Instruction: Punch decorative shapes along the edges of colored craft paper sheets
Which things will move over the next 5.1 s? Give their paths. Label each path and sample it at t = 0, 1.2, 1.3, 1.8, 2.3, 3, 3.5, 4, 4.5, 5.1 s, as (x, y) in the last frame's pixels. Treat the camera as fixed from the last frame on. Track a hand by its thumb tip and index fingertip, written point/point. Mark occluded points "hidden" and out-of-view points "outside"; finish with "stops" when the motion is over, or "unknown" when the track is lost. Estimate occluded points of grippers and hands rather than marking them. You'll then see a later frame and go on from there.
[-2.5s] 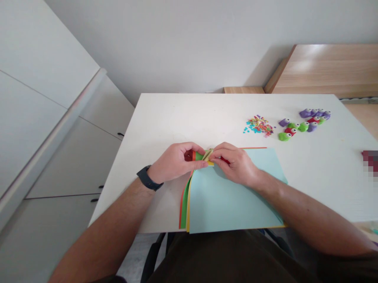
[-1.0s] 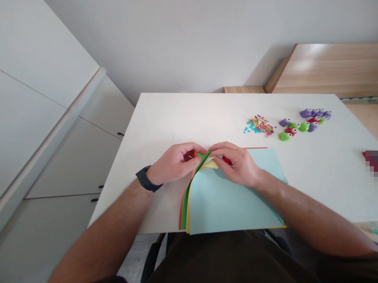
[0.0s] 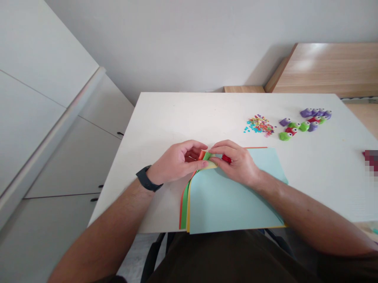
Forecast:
stack of colored craft paper: (233, 190) (233, 190) (233, 190) (233, 190) (234, 189) (226, 170) (220, 165) (214, 149) (218, 155) (221, 146)
red craft punch: (227, 159) (226, 161) (226, 160) (226, 160) (228, 158) (267, 154) (298, 150) (311, 153) (308, 159) (308, 161)
left hand: (209, 166)/(208, 151) (209, 166)/(207, 153) (209, 164)/(207, 154) (203, 154)/(203, 157) unknown
right hand: (214, 159)/(209, 154) (215, 162)/(212, 162) (216, 162)/(213, 162) (217, 162)/(213, 162) (216, 158)/(211, 154) unknown

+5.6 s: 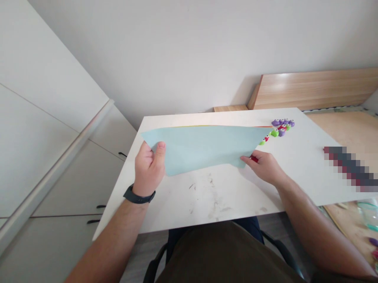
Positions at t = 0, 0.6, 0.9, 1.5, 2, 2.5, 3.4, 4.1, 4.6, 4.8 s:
stack of colored craft paper: (204, 147) (204, 150) (205, 151) (211, 181) (217, 178) (222, 179) (224, 178) (229, 180) stops
red craft punch: (255, 159) (258, 163) (256, 166) (264, 186) (268, 181) (272, 176) (274, 179) (280, 175) (229, 145) (213, 143)
left hand: (164, 144)/(166, 137) (163, 146)/(164, 139) (164, 149)/(166, 143) (181, 165)/(176, 170) (186, 159)/(183, 165) (186, 163)/(184, 164) (190, 159)/(185, 162) (192, 161)/(189, 162) (194, 160)/(191, 162) (195, 160)/(192, 161)
right hand: (243, 158)/(248, 163) (246, 164)/(247, 168) (244, 166)/(245, 170) (253, 187)/(249, 178) (258, 181)/(263, 182) (259, 176)/(266, 180) (262, 181)/(269, 183) (266, 177)/(276, 180) (225, 149)/(223, 143) (208, 149)/(208, 141)

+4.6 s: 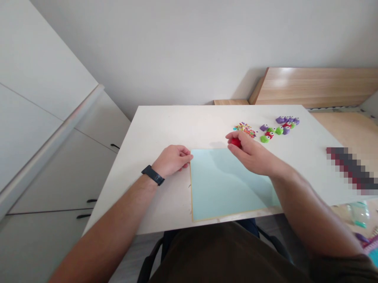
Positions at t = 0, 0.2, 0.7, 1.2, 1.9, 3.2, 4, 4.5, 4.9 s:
red craft punch: (235, 142) (216, 140) (209, 140) (211, 138) (209, 129) (206, 140) (202, 145) stops
right hand: (231, 147)/(227, 140) (211, 146)/(210, 137) (204, 144)/(204, 138) (207, 142)/(207, 135) (206, 133)/(205, 124) (204, 147)/(203, 137) (203, 150)/(197, 142) stops

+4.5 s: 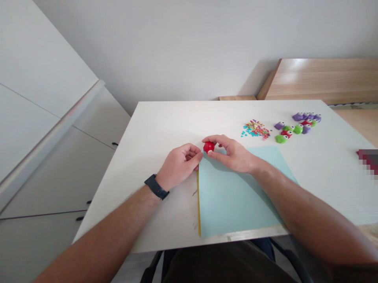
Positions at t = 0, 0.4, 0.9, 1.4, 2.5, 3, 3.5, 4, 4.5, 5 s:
red craft punch: (209, 147) (208, 146) (209, 145) (209, 143) (281, 150) hidden hidden hidden hidden hidden
bunch of googly-eyed craft punches: (301, 126) (301, 126) (301, 126) (301, 126) (301, 126) (301, 125) (298, 122) (294, 117) (288, 114) (276, 110)
right hand: (209, 154)/(203, 143) (209, 153)/(203, 141) (209, 151)/(204, 139) (209, 148)/(206, 137) (275, 152)/(275, 146) (274, 138)/(295, 121) (286, 125)/(303, 113) (282, 120)/(299, 108) (278, 116)/(289, 107) (268, 113)/(274, 105)

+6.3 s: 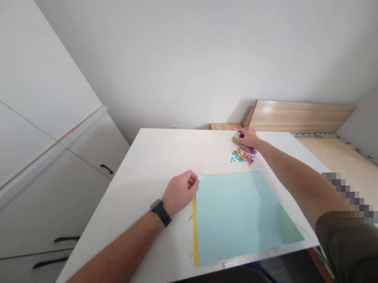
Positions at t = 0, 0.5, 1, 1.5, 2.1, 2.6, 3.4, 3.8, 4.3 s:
bunch of googly-eyed craft punches: (240, 135) (230, 134) (207, 137) (171, 146) stops
purple craft punch: (253, 152) (253, 152) (253, 152) (253, 152) (253, 152) (253, 152) (255, 148) (242, 137) (192, 146)
right hand: (234, 139)/(238, 133) (223, 138)/(227, 132) (202, 142)/(205, 134) (165, 154)/(169, 142) (192, 138)/(194, 130) (251, 146)/(253, 143) (253, 148)/(256, 148) (239, 137)/(242, 138) (191, 144)/(192, 145)

